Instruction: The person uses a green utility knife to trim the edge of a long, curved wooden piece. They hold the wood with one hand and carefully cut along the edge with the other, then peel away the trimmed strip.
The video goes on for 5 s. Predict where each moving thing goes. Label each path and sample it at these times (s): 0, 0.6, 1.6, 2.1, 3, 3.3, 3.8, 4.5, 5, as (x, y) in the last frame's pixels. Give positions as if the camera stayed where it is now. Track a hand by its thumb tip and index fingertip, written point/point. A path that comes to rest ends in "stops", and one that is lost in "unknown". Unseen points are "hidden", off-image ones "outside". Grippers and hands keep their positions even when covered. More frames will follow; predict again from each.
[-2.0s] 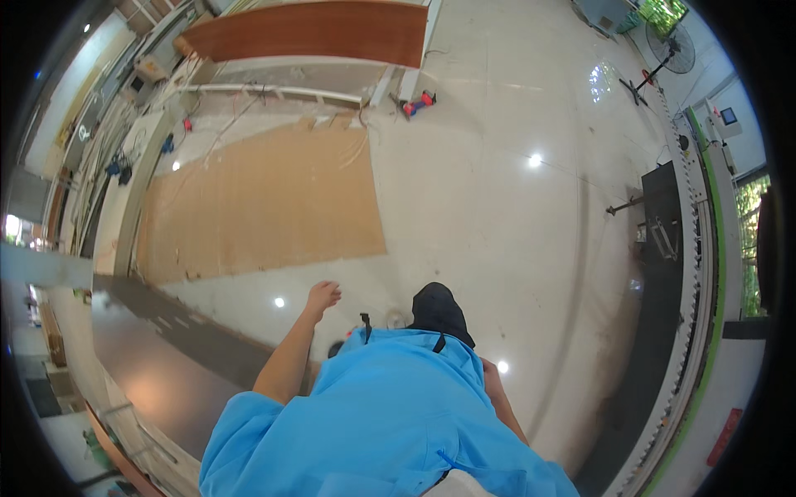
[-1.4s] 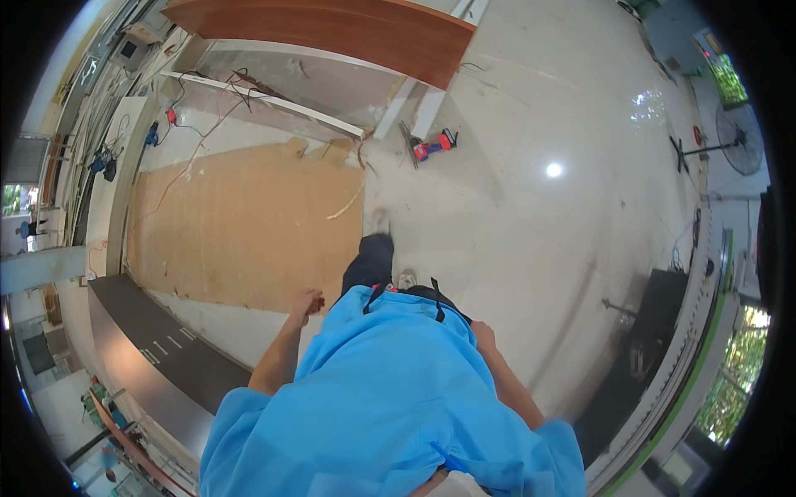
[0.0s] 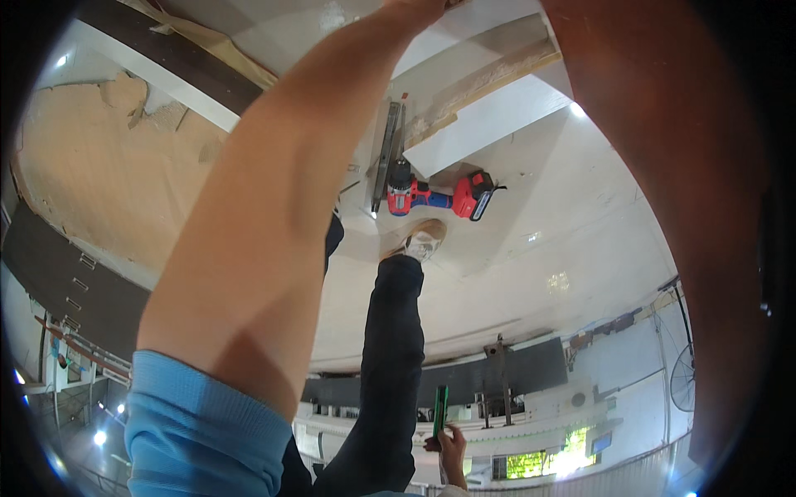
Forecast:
green utility knife: (440, 411) (528, 438) (680, 412) (682, 413) (683, 408) (682, 408) (680, 412) (669, 422) (674, 421)
pale yellow wooden strip: hidden (218, 132) (696, 409) hidden hidden hidden hidden hidden hidden
left hand: outside (299, 233)/(289, 198) (673, 405)/(663, 387) unknown
right hand: (440, 434)/(441, 423) (542, 432)/(540, 430) (660, 429)/(696, 395) (671, 415)/(700, 403) (668, 417)/(697, 398) (667, 415)/(694, 401) (665, 421)/(696, 401) (658, 425)/(683, 418) (662, 424)/(688, 416)

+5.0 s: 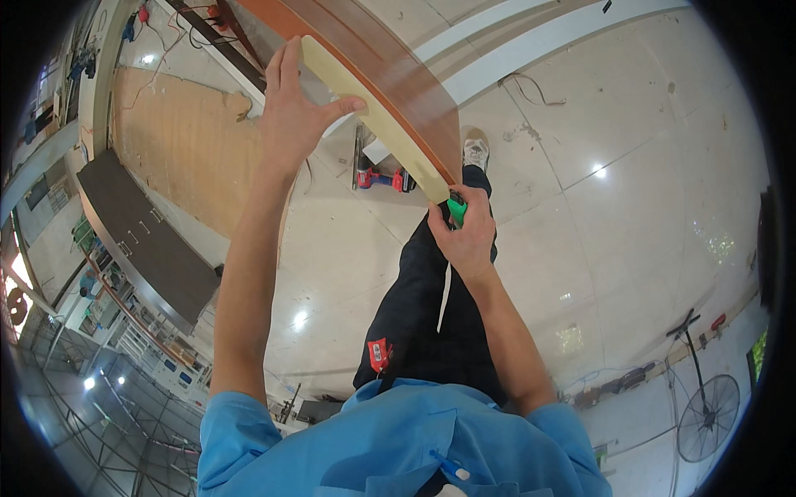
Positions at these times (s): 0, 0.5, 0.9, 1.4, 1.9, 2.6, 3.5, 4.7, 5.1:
green utility knife: (456, 210) (458, 209) (503, 238) (477, 125) (393, 68) (375, 65) (360, 64) (392, 98) (441, 87)
pale yellow wooden strip: (379, 117) (379, 117) (385, 110) (392, 107) (389, 108) (390, 108) (361, 88) (388, 110) (391, 104)
left hand: (366, 106)/(300, 41) (366, 105)/(298, 40) (367, 103)/(303, 41) (381, 105)/(312, 43) (382, 106)/(314, 44) (383, 104)/(319, 41) (374, 100)/(318, 39) (378, 101)/(313, 40) (384, 99)/(313, 36)
right hand: (433, 203)/(450, 189) (434, 204)/(452, 188) (488, 217)/(504, 197) (476, 148)/(471, 124) (390, 84)/(414, 85) (383, 87)/(383, 50) (387, 109)/(376, 54) (416, 142)/(403, 81) (425, 126)/(443, 91)

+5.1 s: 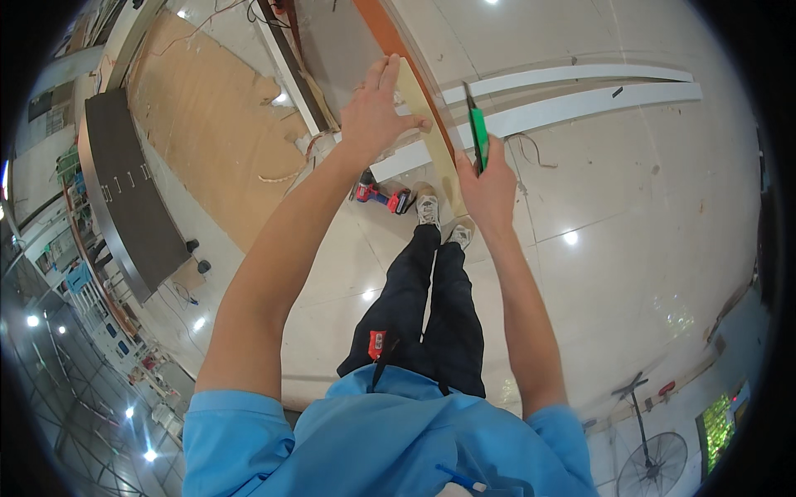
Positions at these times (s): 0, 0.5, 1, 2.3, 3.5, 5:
green utility knife: (478, 132) (476, 156) (473, 159) (421, 93) (429, 114) (481, 188)
pale yellow wooden strip: (434, 133) (434, 136) (436, 140) (410, 116) (415, 118) (427, 135)
right hand: (458, 158)/(477, 135) (449, 178)/(472, 172) (448, 180)/(471, 172) (431, 139)/(435, 91) (440, 160)/(445, 115) (477, 213)/(494, 173)

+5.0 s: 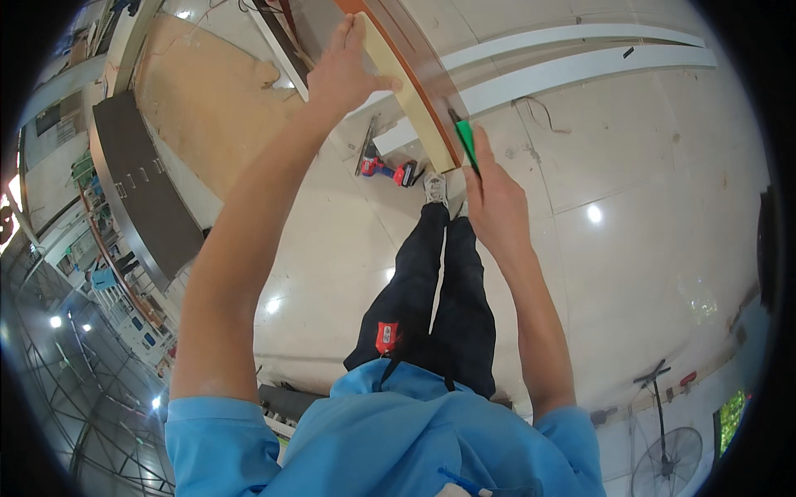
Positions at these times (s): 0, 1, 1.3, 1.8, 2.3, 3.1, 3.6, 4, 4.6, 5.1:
green utility knife: (465, 139) (416, 71) (409, 66) (428, 98) (432, 110) (423, 95) (461, 126) (488, 144) (479, 144) (481, 144)
pale yellow wooden strip: (408, 92) (410, 95) (407, 95) (400, 92) (401, 94) (405, 89) (427, 91) (421, 92) stops
left hand: (397, 87)/(356, 16) (401, 90)/(358, 20) (401, 91)/(358, 20) (400, 92)/(356, 20) (393, 84)/(353, 19) (400, 88)/(353, 20) (411, 80)/(362, 11) (405, 80)/(360, 7) (419, 106)/(369, 19) (422, 111)/(368, 20)
right hand: (464, 168)/(478, 122) (427, 102)/(422, 61) (424, 100)/(416, 56) (429, 133)/(412, 74) (439, 151)/(419, 89) (451, 154)/(432, 97) (469, 156)/(474, 109) (457, 156)/(478, 154) (450, 152)/(471, 151) (460, 156)/(463, 151)

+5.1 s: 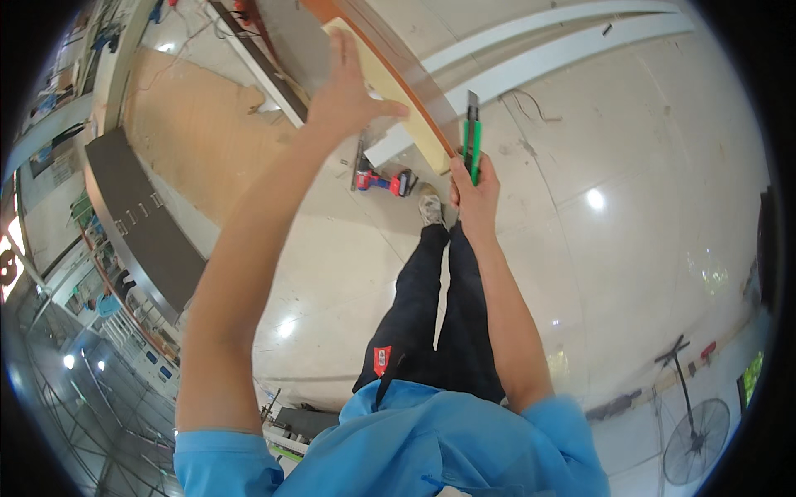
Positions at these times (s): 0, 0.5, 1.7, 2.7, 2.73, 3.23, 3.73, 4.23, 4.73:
green utility knife: (471, 143) (476, 150) (465, 159) (467, 161) (470, 161) (430, 102) (425, 93) (435, 106) (437, 111)
right hand: (451, 158)/(455, 153) (455, 161)/(455, 152) (429, 172)/(456, 161) (442, 174)/(467, 161) (447, 173)/(470, 159) (441, 132)/(435, 90) (445, 136)/(432, 89) (446, 144)/(426, 88) (445, 157)/(432, 105)

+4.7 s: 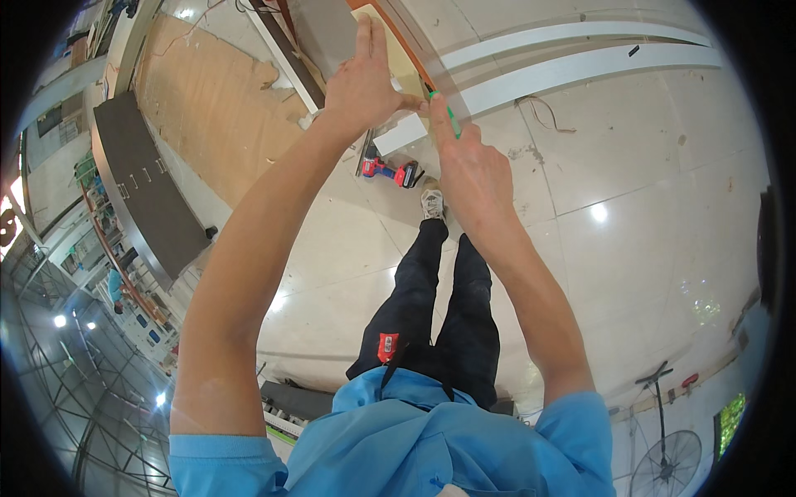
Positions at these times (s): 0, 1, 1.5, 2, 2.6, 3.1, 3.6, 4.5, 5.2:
green utility knife: (449, 116) (438, 91) (451, 116) (459, 134) (471, 169) (480, 189) (482, 203) (522, 277) (502, 194)
pale yellow wooden strip: (409, 82) (417, 85) (411, 82) (412, 84) (414, 91) (416, 94) (417, 96) (422, 102) (415, 85)
left hand: (423, 109)/(369, 22) (420, 103)/(368, 14) (419, 104)/(366, 14) (419, 104)/(361, 14) (411, 103)/(354, 18) (410, 101)/(356, 13) (403, 97)/(352, 9) (412, 92)/(351, 8) (409, 88)/(361, 3)
right hand: (451, 162)/(446, 109) (457, 141)/(445, 87) (451, 152)/(444, 99) (458, 171)/(453, 118) (464, 201)/(465, 153) (482, 226)/(473, 168) (484, 240)/(478, 187) (518, 312)/(528, 274) (489, 212)/(512, 184)

